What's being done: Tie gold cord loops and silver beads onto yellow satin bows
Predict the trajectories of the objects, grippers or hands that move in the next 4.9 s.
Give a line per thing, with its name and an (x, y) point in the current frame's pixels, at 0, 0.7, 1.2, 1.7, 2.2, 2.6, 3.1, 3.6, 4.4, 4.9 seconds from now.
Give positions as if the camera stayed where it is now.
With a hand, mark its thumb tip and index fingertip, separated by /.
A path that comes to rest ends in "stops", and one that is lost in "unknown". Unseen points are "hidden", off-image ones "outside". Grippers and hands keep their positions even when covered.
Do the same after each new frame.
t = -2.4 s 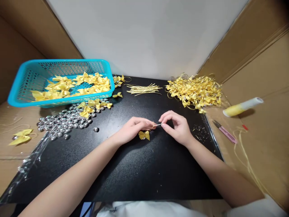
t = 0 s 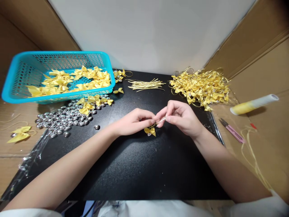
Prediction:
yellow satin bow with gold loop and silver bead: (150, 131) (149, 132) (150, 132) (150, 133) (149, 134) (150, 134) (150, 136) (150, 136) stops
needle with yellow thread: (160, 121) (158, 115) (160, 116) (159, 115) (160, 114) (161, 113) (160, 112) stops
left hand: (156, 122)/(156, 128) (142, 127)/(144, 130) (153, 127)/(155, 128) (147, 132)/(148, 133) (148, 125)/(144, 128) (153, 130)/(154, 132) (146, 135)/(145, 137) (146, 134)/(138, 132) (146, 135)/(149, 135) (149, 135)/(148, 134)
right hand: (164, 118)/(171, 119) (168, 106)/(173, 106) (166, 108)/(171, 108) (170, 105)/(175, 104) (173, 103)/(178, 102) (172, 102)/(177, 102) (173, 100)/(177, 99) (173, 100)/(178, 99) (150, 130)/(143, 128) (152, 128)/(149, 132)

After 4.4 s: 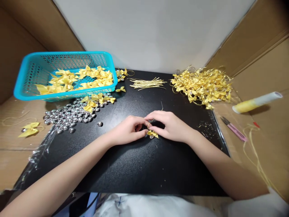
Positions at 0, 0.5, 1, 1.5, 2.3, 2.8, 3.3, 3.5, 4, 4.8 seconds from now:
yellow satin bow with gold loop and silver bead: (153, 134) (153, 133) (153, 133) (154, 135) (154, 136) (156, 137) (157, 139) stops
needle with yellow thread: (161, 109) (162, 107) (162, 106) (153, 124) (153, 123) (154, 124) (155, 123) (155, 123) (156, 122) (157, 120)
left hand: (147, 132)/(150, 132) (149, 131)/(149, 131) (151, 131)/(151, 132) (151, 133)/(153, 135) (155, 130)/(153, 133) (153, 132)/(152, 135) (156, 136)/(152, 137) (156, 136)/(152, 138) (156, 135)/(153, 138) (156, 137)/(153, 140)
right hand: (151, 127)/(144, 124) (153, 125)/(150, 128) (153, 125)/(151, 129) (156, 122)/(153, 125) (155, 122)/(153, 125) (158, 120)/(156, 125) (157, 119)/(156, 123) (157, 117)/(156, 122) (158, 116)/(157, 120) (159, 113)/(158, 118)

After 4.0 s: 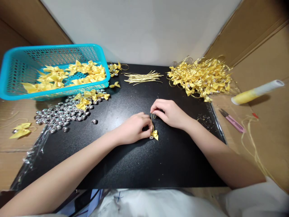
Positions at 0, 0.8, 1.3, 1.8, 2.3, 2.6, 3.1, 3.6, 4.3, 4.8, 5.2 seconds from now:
yellow satin bow with gold loop and silver bead: (154, 135) (156, 135) (156, 135) (157, 134) (159, 133) (160, 132) (162, 130) (158, 124) stops
needle with yellow thread: (153, 117) (154, 115) (155, 113) (155, 113) (156, 114) (156, 113) (155, 111) stops
pink thread snips: (232, 121) (232, 121) (232, 121) (232, 121) (232, 121) (232, 121) (232, 121) (231, 117) (203, 111) (167, 118) (167, 118)
left hand: (153, 131)/(149, 133) (153, 133)/(150, 136) (154, 132)/(151, 135) (154, 132)/(151, 136) (151, 130)/(152, 130) (152, 129)/(150, 128) (160, 131)/(163, 128) (158, 127)/(157, 125) (156, 127)/(158, 124) stops
right hand: (154, 111)/(153, 116) (155, 108)/(154, 113) (157, 107)/(155, 111) (156, 107)/(155, 110) (156, 106)/(155, 111) (156, 106)/(156, 111) (155, 106)/(155, 110) (225, 116)/(229, 117) (206, 116)/(203, 113) (169, 121)/(173, 121) (168, 120)/(173, 120)

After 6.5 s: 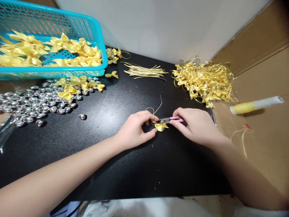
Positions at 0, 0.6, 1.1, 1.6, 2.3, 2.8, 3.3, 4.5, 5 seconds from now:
yellow satin bow with gold loop and silver bead: (161, 127) (161, 126) (159, 127) (160, 135) (159, 131) (160, 131) (157, 134) (155, 135) (155, 135)
needle with yellow thread: (155, 112) (140, 100) stops
pink thread snips: (172, 119) (182, 109) (185, 111) stops
left hand: (155, 129)/(159, 124) (153, 122)/(143, 129) (150, 123)/(143, 129) (160, 132)/(154, 141) (155, 130)/(149, 140) (153, 131)/(147, 140) (152, 133)/(147, 143) (159, 141)/(149, 143) (152, 129)/(146, 140)
right hand: (172, 120)/(176, 121) (182, 112)/(182, 109) (160, 120)/(161, 123) (164, 128)/(160, 133) (163, 125)/(162, 135) (164, 134)/(169, 134) (160, 131)/(158, 136) (161, 132)/(163, 138) (163, 133)/(163, 141)

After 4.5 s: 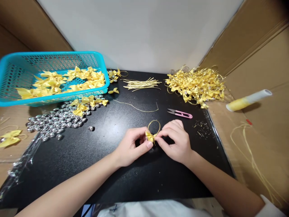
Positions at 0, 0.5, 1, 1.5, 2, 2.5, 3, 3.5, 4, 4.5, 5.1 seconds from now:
yellow satin bow with gold loop and silver bead: (151, 137) (151, 138) (154, 134) (155, 135) (157, 133) (156, 132) (156, 131) (156, 131) (154, 130) (153, 130) (149, 123)
left hand: (154, 142)/(148, 146) (149, 133)/(145, 143) (148, 135)/(146, 146) (150, 136)/(147, 147) (154, 141)/(150, 142) (151, 135)/(150, 136) (146, 131)/(147, 136) (152, 136)/(150, 137) (151, 132)/(149, 139) (151, 130)/(154, 133) (147, 126)/(145, 129)
right hand: (157, 135)/(159, 140) (159, 136)/(160, 142) (157, 139)/(158, 139) (157, 135)/(162, 145) (160, 133)/(161, 142) (158, 134)/(159, 142) (161, 132)/(162, 141) (158, 134)/(159, 142) (158, 134)/(160, 143) (157, 133)/(157, 141) (179, 114)/(182, 114)

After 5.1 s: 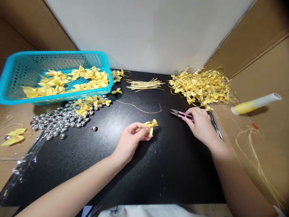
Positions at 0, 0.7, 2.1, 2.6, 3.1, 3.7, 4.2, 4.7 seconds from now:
pink thread snips: (182, 115) (165, 133) (183, 112) (180, 115) (169, 135) (167, 133) stops
left hand: (151, 128)/(148, 131) (151, 128)/(145, 131) (151, 130)/(145, 130) (153, 134)/(145, 135) (153, 134)/(149, 131) (154, 136)/(149, 136) stops
right hand: (182, 116)/(185, 116) (164, 136)/(164, 131) (182, 113)/(184, 113) (178, 115)/(179, 112) (168, 140)/(167, 133) (167, 136)/(164, 133) (168, 135)/(165, 132) (168, 135)/(166, 135)

